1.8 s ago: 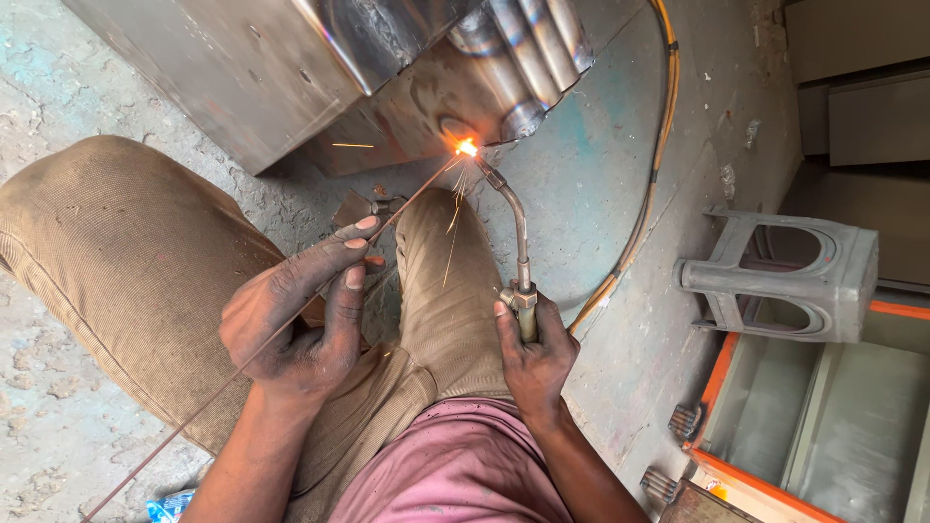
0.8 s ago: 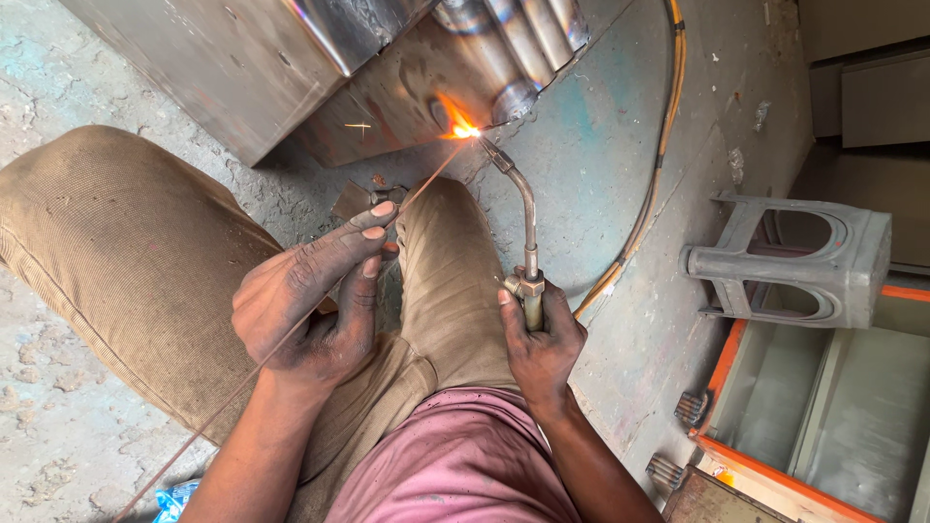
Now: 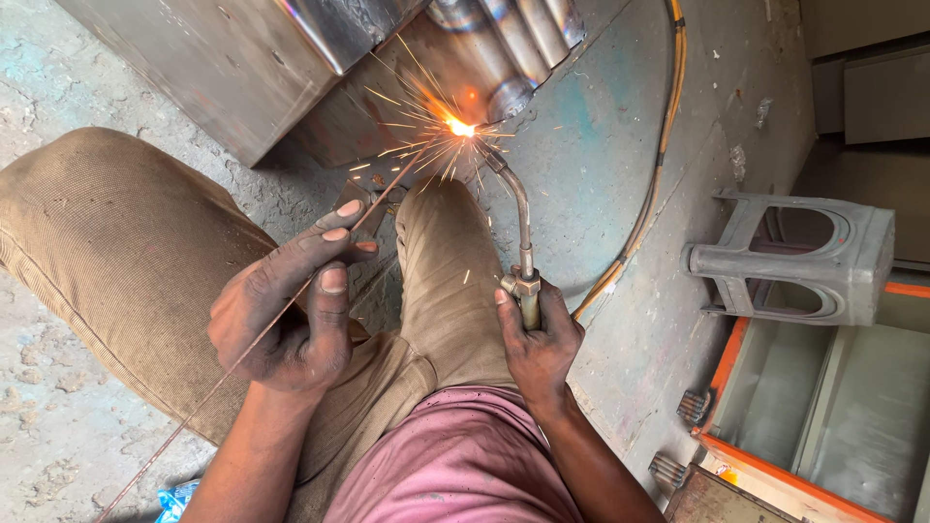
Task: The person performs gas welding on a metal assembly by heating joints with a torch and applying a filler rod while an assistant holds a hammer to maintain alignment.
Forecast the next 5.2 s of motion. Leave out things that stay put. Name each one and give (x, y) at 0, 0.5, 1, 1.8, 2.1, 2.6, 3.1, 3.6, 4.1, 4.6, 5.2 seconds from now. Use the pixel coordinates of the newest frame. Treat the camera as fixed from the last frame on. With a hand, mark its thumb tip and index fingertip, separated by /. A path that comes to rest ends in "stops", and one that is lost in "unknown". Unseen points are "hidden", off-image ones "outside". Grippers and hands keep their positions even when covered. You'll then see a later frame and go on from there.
gas welding torch with orange hoses: (526, 279) (523, 283) (524, 281) (583, 221) (583, 99) (582, 59) (601, 65) (612, 62) stops
thin filler rod: (264, 334) (268, 334) (276, 340) (315, 254) (55, 128) (349, 178) (610, 215) (585, 205) (587, 225) (579, 210) (580, 203)
left hand: (334, 250)/(332, 233) (334, 251)/(329, 239) (338, 255)/(333, 243) (310, 284)/(301, 238) (290, 199)/(272, 166) (344, 154)/(325, 134) (628, 114)/(630, 95) (602, 125)/(608, 106) (607, 134)/(617, 110) (597, 135)/(602, 112) (598, 134)/(604, 112)
right hand: (503, 295)/(519, 273) (500, 297)/(518, 279) (500, 294)/(518, 276) (567, 240)/(562, 233) (589, 112)/(588, 139) (593, 87)/(578, 98) (610, 106)/(601, 99) (618, 101)/(623, 93) (620, 101)/(628, 94) stops

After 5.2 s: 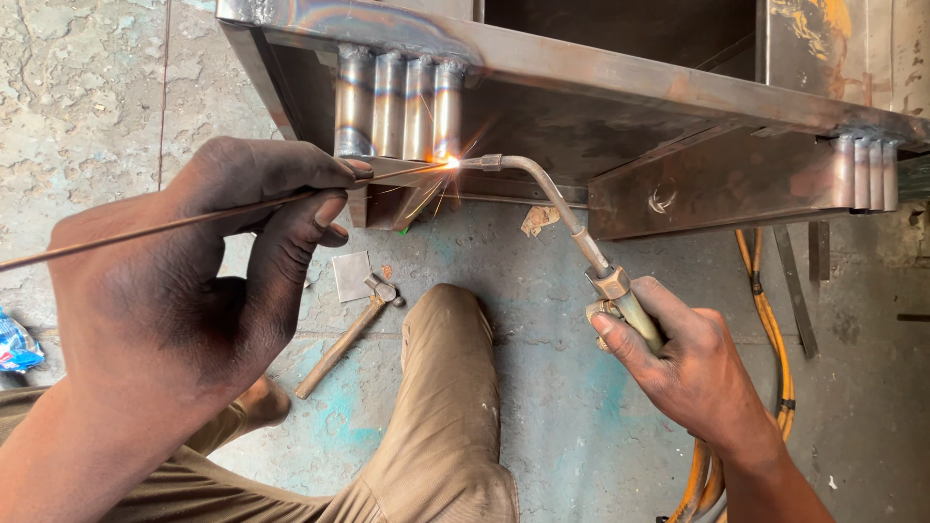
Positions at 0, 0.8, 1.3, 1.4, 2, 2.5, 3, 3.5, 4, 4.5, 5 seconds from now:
gas welding torch with orange hoses: (609, 280) (608, 281) (605, 280) (604, 278) (604, 279) (601, 282) (597, 288) (594, 305) (743, 331) outside outside
thin filler rod: (218, 215) (218, 211) (216, 208) (217, 206) (220, 206) (237, 174) (274, 348) (262, 318) hidden hidden hidden
ball-peen hammer with wooden handle: (347, 338) (347, 338) (347, 338) (347, 338) (347, 338) (347, 338) (347, 338) (347, 338) (347, 338) (389, 373) (537, 313)
left hand: (329, 195)/(322, 162) (321, 190)/(317, 164) (327, 189)/(317, 161) (324, 189)/(315, 160) (322, 188)/(312, 166) (278, 180)/(256, 145) (349, 282)/(346, 262) (311, 292)/(307, 270) (5, 356)/(19, 341) (335, 364)/(331, 347) (465, 308)/(451, 298)
right hand: (598, 323)/(619, 331) (596, 321)/(615, 326) (594, 322)/(611, 324) (595, 322)/(612, 324) (592, 323)/(608, 320) (590, 324)/(606, 323) (586, 330)/(595, 313) (584, 346)/(600, 342) (709, 352)/(705, 360) (889, 380)/(893, 385) (918, 330)/(923, 346)

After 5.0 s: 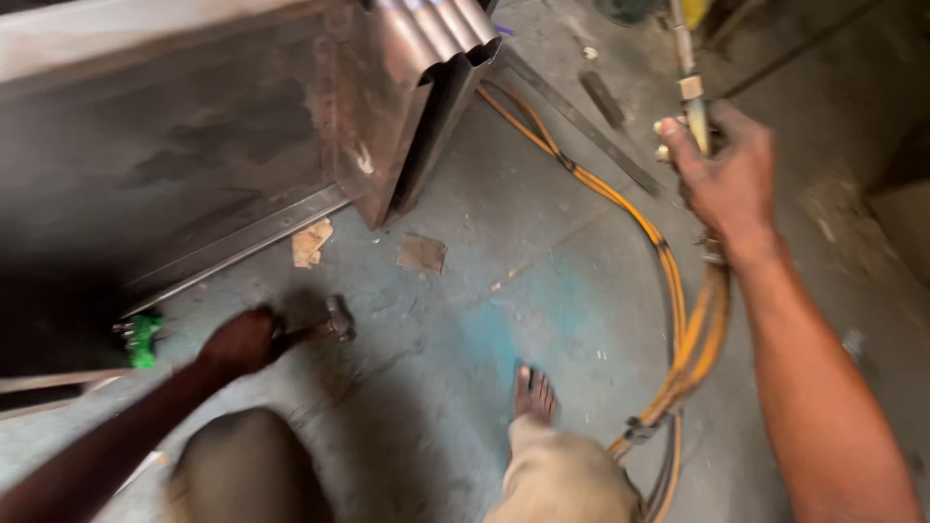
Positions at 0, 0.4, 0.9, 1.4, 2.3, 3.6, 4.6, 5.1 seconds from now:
gas welding torch with orange hoses: (692, 90) (674, 24) outside (677, 18) (540, 15) outside outside outside
ball-peen hammer with wooden handle: (298, 331) (334, 260) (334, 260) (334, 260) (334, 260) (334, 260) (334, 260) (284, 257)
small dark rectangular metal plate: (421, 253) (426, 262) (389, 298) (356, 332) (413, 102) (401, 74) (405, 80) (402, 66)
left hand: (298, 337)/(281, 335) (435, 284)/(397, 272) (363, 319)/(359, 316) (307, 336)/(269, 370) (440, 103)/(359, 112) (431, 76)/(351, 98) (438, 92)/(361, 109) (334, 261)/(329, 258)
right hand: (665, 124)/(683, 136) (662, 60)/(674, 57) (625, 29)/(640, 36) (678, 15)/(678, 39) (529, 69)/(533, 47) (421, 66)/(437, 22) (423, 71)/(441, 14) (423, 54)/outside

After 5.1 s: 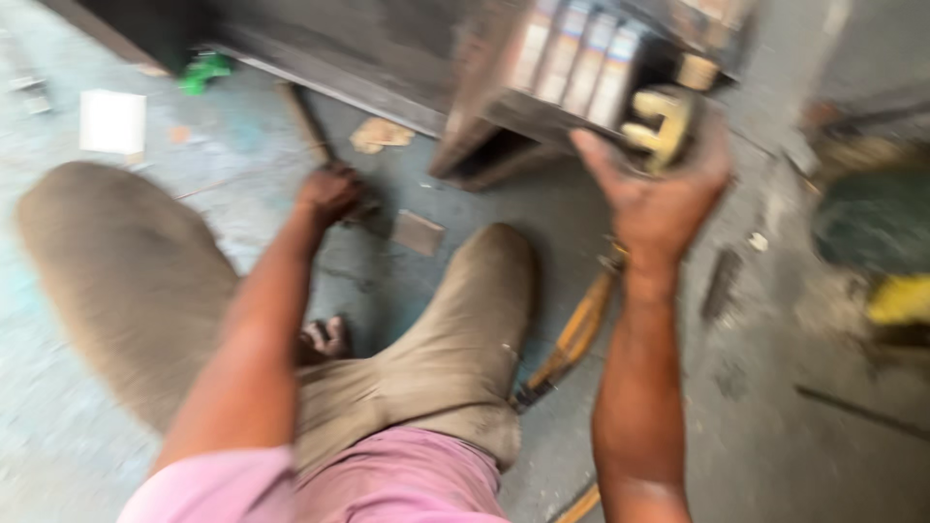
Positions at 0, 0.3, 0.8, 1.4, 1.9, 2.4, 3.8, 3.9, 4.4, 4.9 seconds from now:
gas welding torch with orange hoses: (695, 73) (701, 53) (705, 91) (706, 124) (703, 124) (703, 121) (695, 190) (708, 257) (660, 331) (644, 323)
ball-peen hammer with wooden handle: (323, 153) (351, 171) (436, 262) (483, 176) (482, 173) (478, 175) (483, 230) (478, 235) (486, 244) (486, 242)
small dark rectangular metal plate: (549, 123) (548, 112) (550, 133) (576, 154) (579, 156) (576, 154) (571, 156) (565, 155) (558, 162) (558, 153)
left hand: (358, 196)/(358, 189) (388, 214)/(390, 210) (425, 287)/(461, 256) (528, 156)/(507, 132) (528, 154)/(503, 133) (527, 156)/(504, 141) (524, 233)/(515, 199) (519, 235)/(512, 199) (518, 240)/(515, 207) (516, 234)/(519, 204)
right hand: (579, 134)/(654, 114) (586, 119)/(660, 91) (584, 144)/(666, 122) (601, 164)/(672, 148) (598, 165)/(670, 145) (594, 164)/(665, 145) (639, 220)/(664, 204) (679, 272)/(684, 251) (638, 348)/(642, 337) (624, 340)/(631, 327)

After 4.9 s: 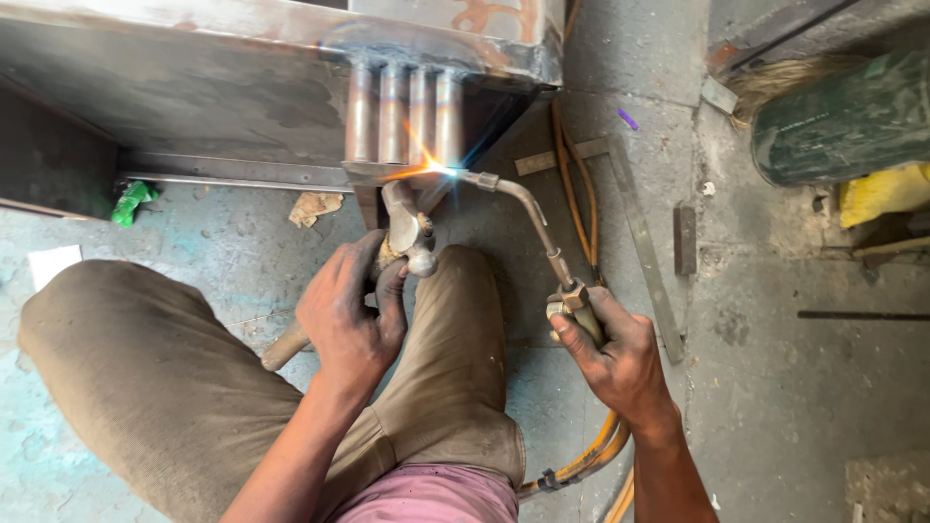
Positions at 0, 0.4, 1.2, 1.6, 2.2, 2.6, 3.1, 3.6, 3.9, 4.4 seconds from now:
small dark rectangular metal plate: (400, 174) (395, 175) (385, 174) (380, 177) (377, 178) (372, 178) stops
left hand: (399, 261)/(386, 234) (394, 258)/(379, 233) (386, 264)/(374, 238) (385, 267)/(374, 238) (382, 268)/(371, 239) (382, 267)/(370, 241) (384, 266)/(369, 241) (382, 266)/(370, 240) (381, 267)/(368, 243) (371, 268)/(363, 238)

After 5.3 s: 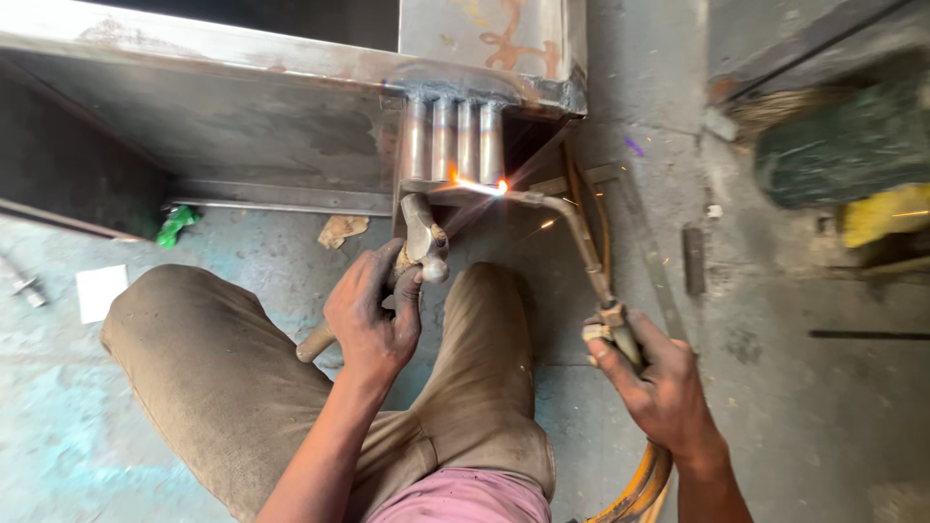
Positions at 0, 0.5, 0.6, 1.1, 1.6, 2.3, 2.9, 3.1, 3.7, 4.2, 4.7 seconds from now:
gas welding torch with orange hoses: (612, 312) (545, 301) (543, 301) (553, 303) (551, 300) (552, 302) (550, 301) (549, 301) (549, 302) (551, 302) (580, 285)
ball-peen hammer with wooden handle: (378, 286) (359, 289) (353, 288) (352, 285) (351, 283) (351, 282) (348, 283) (348, 284) (345, 286) stops
small dark rectangular metal plate: (450, 190) (440, 193) (436, 192) (433, 191) (432, 187) (434, 187) (431, 186) (432, 186) (427, 189) stops
left hand: (417, 269)/(401, 243) (404, 272)/(388, 246) (403, 270)/(387, 244) stops
right hand: (596, 342)/(600, 323) (529, 333)/(543, 311) (525, 333)/(542, 313) (535, 334)/(552, 319) (530, 332)/(548, 309) (531, 332)/(548, 316) (528, 334)/(546, 319) (528, 334)/(546, 317) (527, 336)/(545, 314) (528, 337)/(548, 308) (570, 333)/(593, 294)

